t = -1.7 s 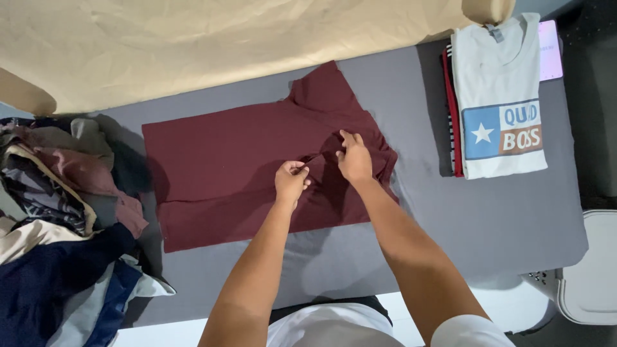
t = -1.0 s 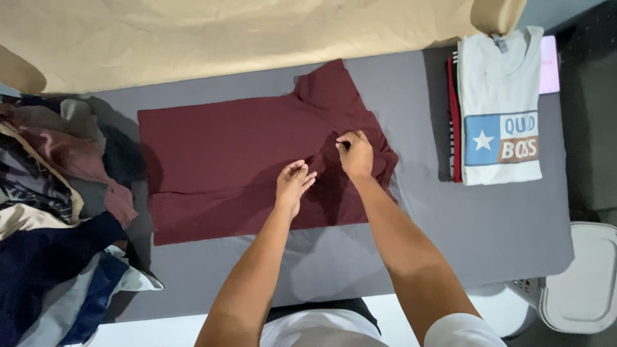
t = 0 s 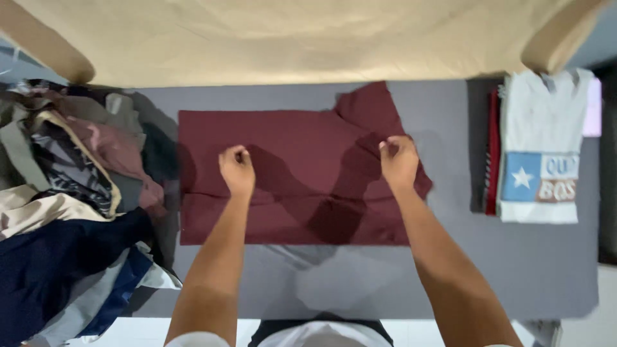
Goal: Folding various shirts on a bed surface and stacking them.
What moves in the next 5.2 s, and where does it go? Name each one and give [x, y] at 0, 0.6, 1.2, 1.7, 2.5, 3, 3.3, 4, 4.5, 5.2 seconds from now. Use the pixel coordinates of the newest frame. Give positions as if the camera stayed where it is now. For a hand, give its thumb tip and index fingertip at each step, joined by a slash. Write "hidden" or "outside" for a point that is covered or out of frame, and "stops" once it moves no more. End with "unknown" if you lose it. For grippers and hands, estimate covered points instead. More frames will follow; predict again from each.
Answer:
maroon T-shirt: [301, 175] [307, 177] [292, 194] [304, 200] [304, 205] [309, 206] [307, 206] [308, 202] [309, 199] [297, 214]
left hand: [245, 151]/[243, 148] [208, 118]/[201, 112] [188, 167]/[186, 179] [201, 222]/[195, 209] [357, 202]/[356, 181] [360, 211]/[347, 181] [365, 222]/[346, 181] [226, 206]/[190, 202] [213, 212]/[202, 210] [197, 230]/[188, 196]
right hand: [382, 143]/[390, 141] [391, 120]/[401, 115] [421, 147]/[425, 151] [408, 215]/[408, 213] [395, 226]/[391, 212] [420, 182]/[431, 166] [424, 191]/[432, 178] [310, 216]/[329, 185] [314, 215]/[332, 184] [319, 218]/[336, 187]

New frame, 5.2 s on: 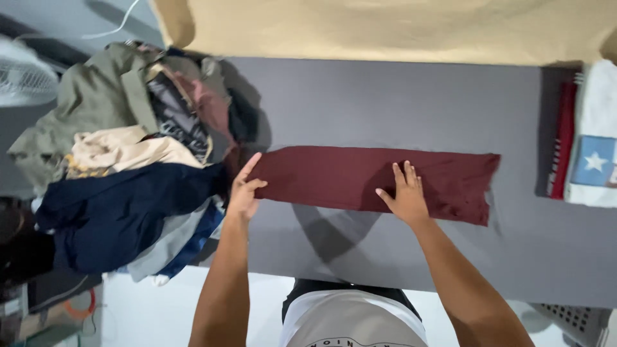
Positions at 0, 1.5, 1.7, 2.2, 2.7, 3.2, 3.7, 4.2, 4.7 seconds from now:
maroon T-shirt: [366, 179] [457, 186] [458, 185] [486, 193] [448, 207] [486, 219] outside outside outside
left hand: [266, 187]/[260, 154] [417, 189]/[407, 158] [402, 194]/[371, 172] [434, 214]/[435, 199] [399, 225]/[429, 220] [402, 141]/[435, 136] [548, 118]/[572, 119] [575, 114]/[570, 120] [548, 120]/[520, 100]
right hand: [377, 192]/[397, 164] [489, 196]/[511, 182] [449, 202]/[476, 177] [439, 180]/[432, 184] [504, 225]/[468, 201] [520, 266]/[503, 247] outside/[610, 241] [576, 223]/[568, 217] [575, 221]/[576, 218]

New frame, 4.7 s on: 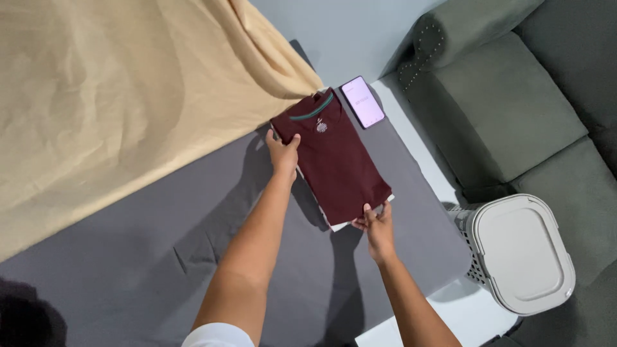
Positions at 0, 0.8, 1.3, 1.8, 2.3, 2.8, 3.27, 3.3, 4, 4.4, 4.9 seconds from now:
maroon T-shirt: [333, 159] [304, 134] stops
navy shirt with light blue collar: outside outside outside outside outside outside [107, 297] [110, 296] outside [144, 336] [95, 306]
left hand: [297, 134]/[271, 129] [190, 276]/[189, 263] outside outside outside outside/[71, 316] outside/[99, 327] outside/[93, 329] outside outside outside
right hand: [366, 205]/[376, 193] [230, 252]/[233, 240] outside outside outside/[4, 338] outside [175, 332]/[150, 314] [183, 327]/[161, 308] [222, 291]/[212, 277] [244, 265]/[240, 252] [228, 252]/[212, 238]

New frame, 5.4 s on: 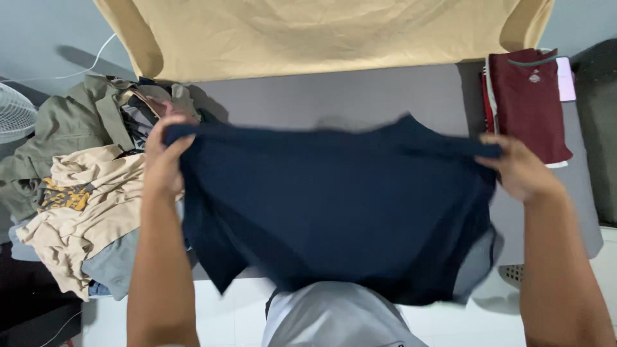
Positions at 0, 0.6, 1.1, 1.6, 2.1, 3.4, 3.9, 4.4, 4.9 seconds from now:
navy shirt with light blue collar: [337, 207] [323, 151] [322, 149] [324, 118] [335, 92] [332, 140] [323, 140] [334, 142] [346, 137]
left hand: [193, 141]/[182, 121] [296, 191]/[292, 176] [246, 213]/[228, 217] [223, 139]/[207, 132] [185, 134]/[178, 125] [352, 205]/[341, 204] [352, 213]/[352, 200] [357, 212]/[368, 201] [451, 143]/[446, 137]
right hand: [490, 162]/[478, 145] [392, 184]/[408, 176] [393, 209]/[398, 213] [423, 157]/[438, 140] [465, 128]/[485, 110] [392, 226]/[391, 224] [413, 160]/[416, 158] [428, 148]/[432, 150] [423, 167]/[429, 161]

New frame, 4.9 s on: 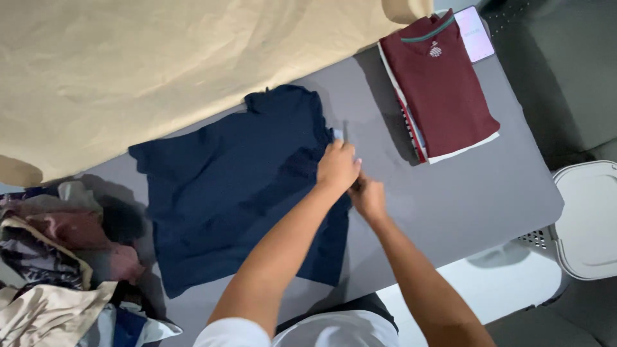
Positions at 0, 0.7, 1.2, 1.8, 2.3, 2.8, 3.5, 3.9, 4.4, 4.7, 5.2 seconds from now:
navy shirt with light blue collar: [246, 188] [257, 190] [253, 194] [255, 181] [245, 189] [242, 200] [248, 213] [241, 209] [256, 216] [254, 210] [250, 213]
left hand: [361, 157]/[354, 151] [348, 134]/[340, 137] [247, 229]/[234, 221] [189, 267]/[182, 275] [184, 292]/[181, 298] [189, 304]/[187, 310] [258, 189]/[254, 182] [314, 126]/[317, 102] [279, 135]/[283, 116] [259, 83]/[261, 71] [249, 123]/[246, 118]
right hand: [346, 185]/[351, 175] [362, 183]/[367, 177] [344, 217]/[360, 210] [344, 224]/[351, 220] [363, 227]/[372, 227] [365, 236]/[375, 236] [348, 151]/[358, 144] [332, 146]/[338, 133] [336, 148]/[343, 144] stops

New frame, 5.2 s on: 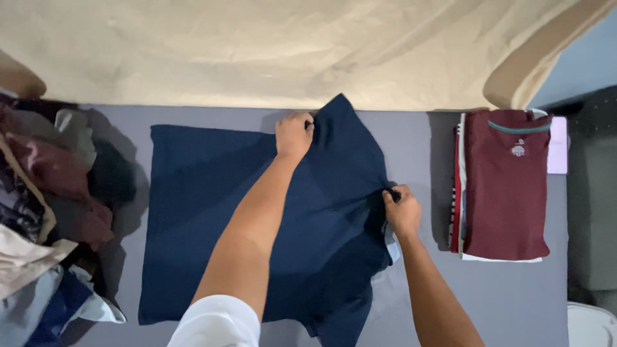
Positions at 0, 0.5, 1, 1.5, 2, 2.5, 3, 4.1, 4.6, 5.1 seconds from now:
navy shirt with light blue collar: [280, 222] [263, 222] [263, 222] [289, 211] [293, 209] [297, 208] [287, 196] [290, 183] stops
left hand: [311, 127]/[310, 121] [204, 161]/[182, 143] [226, 252]/[210, 224] [198, 276]/[170, 259] [187, 263]/[176, 263] [175, 274]/[159, 273] [165, 192]/[153, 191] [335, 208]/[329, 184] [328, 180]/[317, 160] [201, 204]/[198, 184]
right hand: [385, 193]/[394, 190] [364, 187]/[386, 173] [296, 236]/[321, 206] [373, 276]/[399, 273] [382, 287]/[387, 286] [376, 304]/[380, 305] [418, 212]/[410, 211] [392, 242]/[402, 234] [396, 252]/[407, 243] [365, 245]/[381, 232]

